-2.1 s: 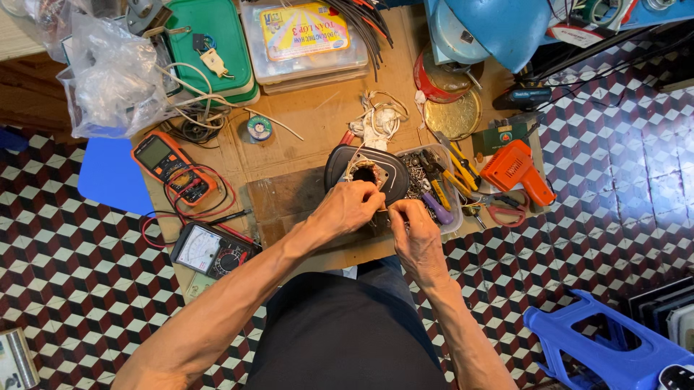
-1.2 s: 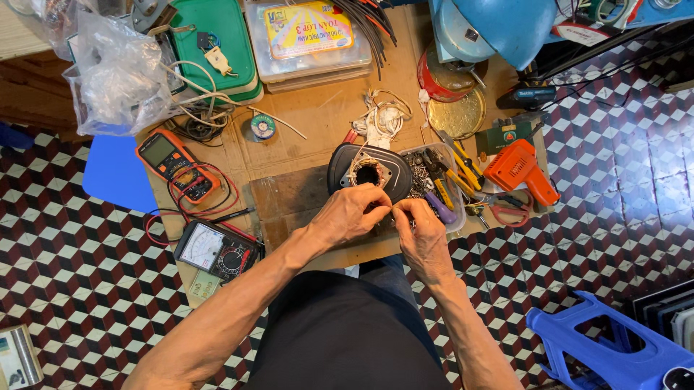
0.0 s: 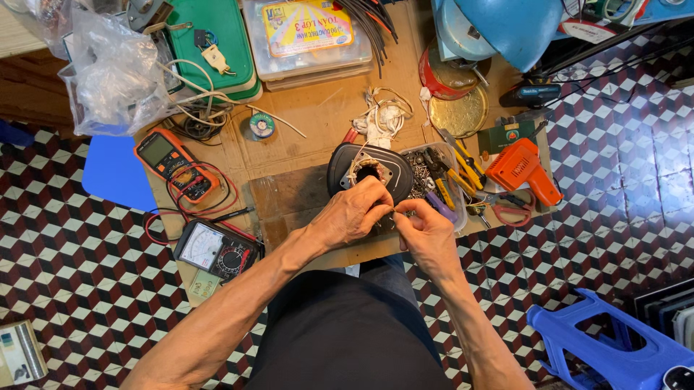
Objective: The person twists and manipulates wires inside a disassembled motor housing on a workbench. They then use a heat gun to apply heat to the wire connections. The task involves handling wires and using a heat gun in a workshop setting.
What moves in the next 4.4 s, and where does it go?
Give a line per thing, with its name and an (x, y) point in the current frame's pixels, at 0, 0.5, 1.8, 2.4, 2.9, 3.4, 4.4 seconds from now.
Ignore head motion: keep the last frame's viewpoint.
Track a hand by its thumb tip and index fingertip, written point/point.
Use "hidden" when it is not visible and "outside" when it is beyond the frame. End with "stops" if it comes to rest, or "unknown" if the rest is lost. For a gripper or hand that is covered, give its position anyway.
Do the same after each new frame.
thin motor stator lead wires: (393, 212) (392, 214) (389, 220) (387, 216) (387, 218) (384, 215) (382, 223)
right hand: (396, 218)/(394, 215) (406, 209)/(396, 216) (396, 214)/(393, 223) (388, 218)/(393, 216) (394, 216)/(387, 217) (384, 217)/(389, 217) (401, 206)/(388, 209)

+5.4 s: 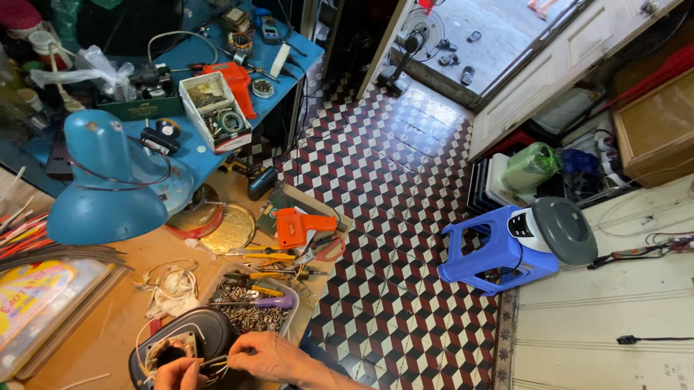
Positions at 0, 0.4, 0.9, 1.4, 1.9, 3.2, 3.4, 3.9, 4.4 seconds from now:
grey-white power cord with stripped ends: (226, 360) (233, 348) (251, 309) (244, 309) (252, 310) (244, 308) (244, 309) (262, 302) (260, 300)
left hand: (198, 353)/(192, 352) (193, 367)/(192, 365) (188, 370)/(188, 369) (193, 368)/(194, 366) (194, 370)/(193, 367) (197, 373)/(201, 367) (195, 372)/(199, 365) (216, 374)/(202, 370) (211, 365)/(203, 364)
right hand: (234, 362)/(234, 361) (230, 341)/(234, 354) (259, 315)/(248, 315) (252, 332)/(236, 326) (252, 324)/(247, 336) (234, 329)/(238, 333) (227, 337)/(232, 337) (239, 319)/(247, 322) (239, 320)/(245, 325)

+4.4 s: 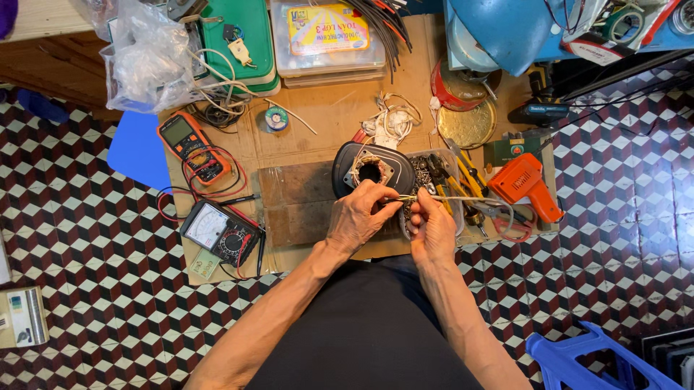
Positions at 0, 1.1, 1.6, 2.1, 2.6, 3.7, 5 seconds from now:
thin motor stator lead wires: (394, 199) (400, 199) (399, 199) (398, 195) (397, 194) (372, 202) (370, 202)
grey-white power cord with stripped ends: (455, 198) (448, 184) (445, 184) (445, 180) (449, 178) stops
left hand: (399, 204)/(393, 196) (398, 193)/(393, 194) (397, 192)/(392, 194) (393, 191)/(388, 194) (393, 190)/(387, 193) (356, 211)/(356, 210) (365, 209)/(371, 204)
right hand: (425, 192)/(424, 199) (422, 193)/(418, 200) (413, 214)/(414, 206) (411, 205)/(411, 193) (409, 206)/(403, 194) (420, 190)/(420, 191) (423, 192)/(419, 193)

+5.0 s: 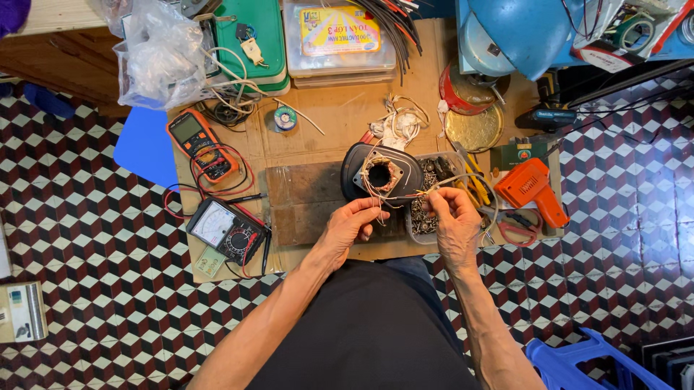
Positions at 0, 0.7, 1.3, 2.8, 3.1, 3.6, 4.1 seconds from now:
thin motor stator lead wires: (381, 202) (380, 200) (405, 204) (410, 202) stops
grey-white power cord with stripped ends: (462, 177) (465, 176) (470, 184) (494, 183) stops
left hand: (375, 208)/(381, 204) (369, 212)/(375, 208) (405, 218)/(399, 199) (423, 218)/(415, 219) (426, 217)/(428, 211) (426, 210)/(428, 207) (433, 211)/(433, 206)
right hand: (435, 194)/(431, 195) (438, 198)/(435, 198) (439, 207)/(437, 205) (454, 209)/(454, 203) (451, 213)/(453, 204) stops

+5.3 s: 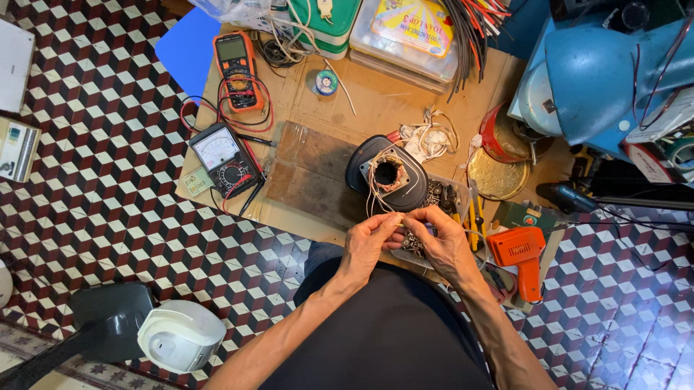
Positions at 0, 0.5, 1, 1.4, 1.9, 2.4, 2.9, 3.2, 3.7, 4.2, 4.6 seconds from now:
grey-white power cord with stripped ends: (461, 229) (423, 213) (426, 206) (429, 197) (429, 199) stops
left hand: (394, 220)/(402, 217) (378, 213)/(385, 213) (381, 209)/(389, 212) (381, 215)/(385, 210) (378, 227)/(382, 228) (375, 218)/(375, 205) (378, 214)/(381, 219) (374, 210)/(380, 215) (375, 209)/(381, 212) (376, 205)/(380, 209) (377, 206)/(384, 208)
right hand: (409, 223)/(409, 220) (419, 213)/(420, 212) (426, 204)/(423, 204) (431, 193)/(428, 195) (430, 196)/(425, 198) (429, 198)/(425, 198) (427, 200)/(423, 201) (426, 201)/(423, 203) (424, 204)/(420, 205) (427, 201)/(421, 202) (430, 200)/(425, 199)

